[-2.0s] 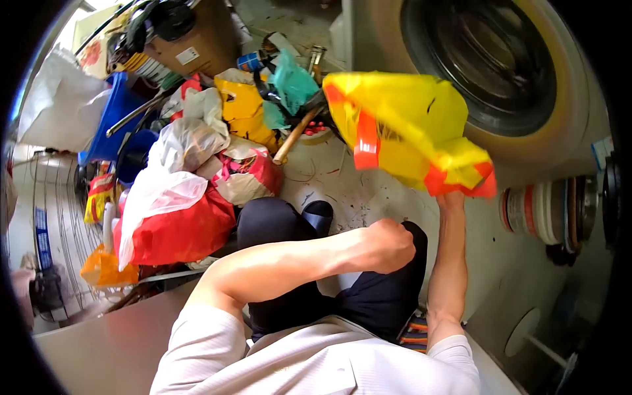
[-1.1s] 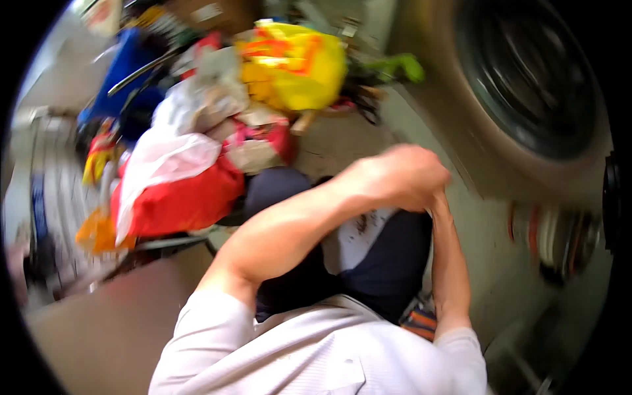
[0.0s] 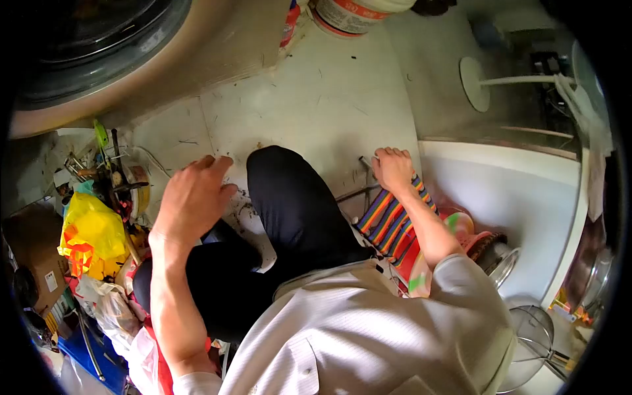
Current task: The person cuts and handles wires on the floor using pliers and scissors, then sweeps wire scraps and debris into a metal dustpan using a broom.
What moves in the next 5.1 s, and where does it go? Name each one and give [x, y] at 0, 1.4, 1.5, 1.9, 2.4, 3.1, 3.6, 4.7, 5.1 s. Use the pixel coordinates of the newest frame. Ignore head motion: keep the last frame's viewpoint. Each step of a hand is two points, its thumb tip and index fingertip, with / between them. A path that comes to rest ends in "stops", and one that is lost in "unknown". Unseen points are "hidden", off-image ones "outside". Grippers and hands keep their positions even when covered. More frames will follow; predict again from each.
left hand: [228, 189]/[227, 164] outside outside outside outside outside outside outside outside
right hand: [376, 158]/[380, 156] [453, 323]/[452, 318] [457, 328]/[456, 322] [426, 370]/[424, 366] outside outside outside outside [96, 384]/[100, 371]

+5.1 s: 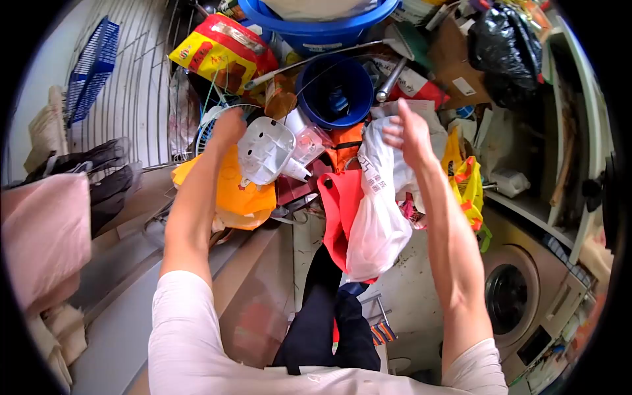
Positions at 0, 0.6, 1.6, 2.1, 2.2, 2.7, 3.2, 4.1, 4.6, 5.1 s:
green-bristled broom with metal handle: [331, 52] [335, 52] [405, 82] [436, 154] [451, 175] [465, 364] [438, 385] [416, 394] [415, 368] [416, 362]
long-handled metal dustpan: [392, 77] [399, 88] [420, 147] [442, 260] [442, 285] [440, 378] [430, 384] [380, 355] [372, 343] [387, 348]
left hand: [242, 121]/[241, 117] [257, 85]/[258, 75] [340, 205]/[332, 205] [409, 323]/[396, 321] [405, 343]/[393, 340] outside outside [383, 366]/[377, 371] [366, 358]/[363, 363] [382, 361]/[379, 367]
right hand: [401, 101]/[395, 112] [389, 96]/[391, 101] [400, 223]/[402, 216] [404, 346]/[401, 338] [404, 360]/[401, 353] outside outside outside [399, 370]/[399, 368] [392, 370]/[393, 364]

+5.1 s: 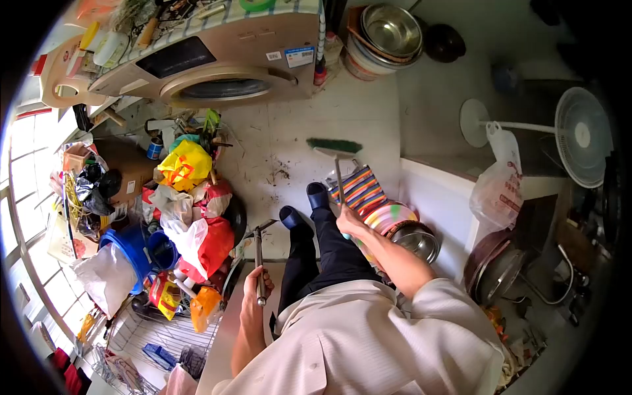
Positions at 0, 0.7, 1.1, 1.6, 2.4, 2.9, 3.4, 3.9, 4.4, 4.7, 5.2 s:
green-bristled broom with metal handle: [339, 180] [349, 130] [337, 168] [347, 144] [278, 159] [258, 164] [253, 203] [274, 221] [287, 168] [298, 201] [302, 208]
long-handled metal dustpan: [259, 253] [261, 249] [260, 253] [266, 246] [261, 277] [258, 285] [257, 284] [255, 286] [258, 285] [256, 280] [251, 276]
left hand: [260, 266]/[263, 271] [262, 266]/[266, 271] [260, 267]/[263, 272] [267, 264]/[269, 270] [269, 290]/[271, 295] [268, 297]/[269, 303] [266, 295]/[268, 302] [265, 294]/[265, 301] [267, 297]/[267, 302] [265, 292]/[265, 297] [259, 289]/[259, 295]
right hand: [345, 215]/[345, 209] [346, 158]/[349, 154] [358, 204]/[362, 199] [347, 182]/[351, 175] [296, 192]/[302, 184] [284, 190]/[286, 181] [285, 219]/[286, 211] [311, 230]/[311, 221] [312, 197]/[314, 189] [341, 224]/[339, 217] [329, 237]/[329, 232]

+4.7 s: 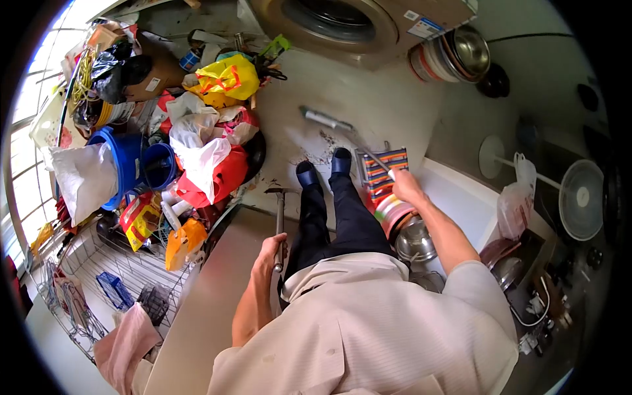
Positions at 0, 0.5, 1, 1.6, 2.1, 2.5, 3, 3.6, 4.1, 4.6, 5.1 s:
green-bristled broom with metal handle: [361, 146] [355, 156] [363, 154] [425, 177] [417, 186] [436, 165] [438, 128] [389, 187] [373, 144] [316, 135] [305, 115]
long-handled metal dustpan: [279, 217] [277, 211] [271, 211] [268, 202] [261, 201] [260, 200] [261, 200] [274, 210] [276, 213] [264, 217] [281, 223]
left hand: [285, 233]/[284, 240] [281, 229]/[279, 235] [272, 227]/[271, 235] [266, 216]/[265, 223] [260, 212]/[258, 220] [258, 209]/[256, 218] [258, 210]/[256, 219] [273, 224]/[271, 232] [277, 230]/[277, 238] [273, 232]/[273, 239] [301, 236]/[303, 243]
right hand: [397, 181]/[395, 174] [374, 193]/[372, 189] [373, 189]/[373, 185] [419, 220]/[420, 215] [422, 233]/[421, 229] [437, 215]/[435, 213] [433, 176]/[433, 169] [381, 219]/[379, 220] [385, 188]/[385, 184] [353, 161]/[352, 158] [347, 120]/[346, 114]

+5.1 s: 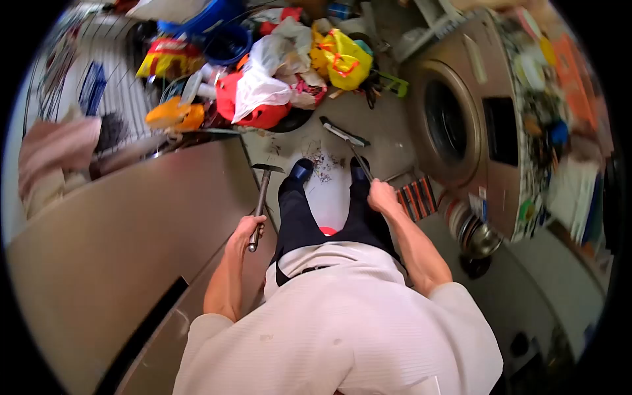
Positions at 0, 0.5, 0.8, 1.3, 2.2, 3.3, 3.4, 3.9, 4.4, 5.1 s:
green-bristled broom with metal handle: [357, 156] [333, 164] [299, 184] [290, 183] [268, 207] [284, 245] [289, 248] [290, 208] [262, 189] [285, 173]
long-handled metal dustpan: [263, 195] [295, 237] [305, 253] [310, 252] [316, 258] [332, 262] [329, 259] [326, 252] [320, 249] [319, 257]
left hand: [265, 217]/[261, 222] [305, 251]/[306, 255] [317, 262]/[319, 267] [329, 261]/[332, 263] [339, 269]/[339, 269] [351, 268]/[352, 270] [351, 267]/[352, 269] [347, 259]/[348, 261] [342, 262]/[342, 261] [338, 269]/[339, 271]
right hand: [374, 191]/[378, 186] [356, 190]/[360, 184] [336, 197]/[338, 191] [323, 184]/[325, 177] [300, 206]/[294, 197] [308, 228]/[305, 227] [309, 231]/[310, 229] [319, 193]/[319, 192] [299, 180]/[289, 175] [328, 174]/[318, 165]

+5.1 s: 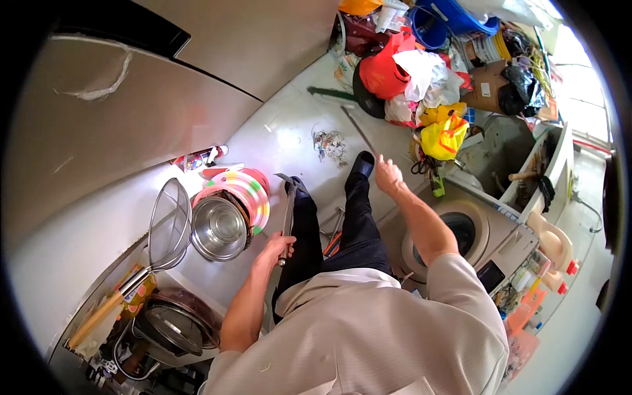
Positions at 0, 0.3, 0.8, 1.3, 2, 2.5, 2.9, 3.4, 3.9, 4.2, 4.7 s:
green-bristled broom with metal handle: [357, 126] [370, 161] [367, 171] [377, 197] [364, 196] [330, 175] [364, 159] [365, 127] [329, 184] [347, 147] [351, 127]
long-handled metal dustpan: [289, 208] [294, 207] [298, 207] [293, 210] [286, 214] [278, 212] [279, 212] [314, 218] [332, 232] [334, 225] [324, 198]
left hand: [294, 238]/[290, 239] [299, 235]/[294, 237] [300, 236]/[294, 235] [289, 241]/[285, 238] [283, 241]/[280, 241] [280, 242]/[277, 240] [285, 239]/[282, 239] [338, 248]/[328, 245] [368, 266]/[357, 264] [367, 263]/[359, 258] [346, 247]/[337, 240]
right hand: [381, 172]/[383, 158] [400, 206]/[398, 191] [381, 211]/[381, 201] [367, 222]/[367, 224] [347, 235]/[343, 233] [319, 201]/[322, 201] [386, 207]/[383, 199] [424, 150]/[418, 149] [362, 179]/[368, 178] [383, 143]/[391, 146] [422, 124]/[412, 117]

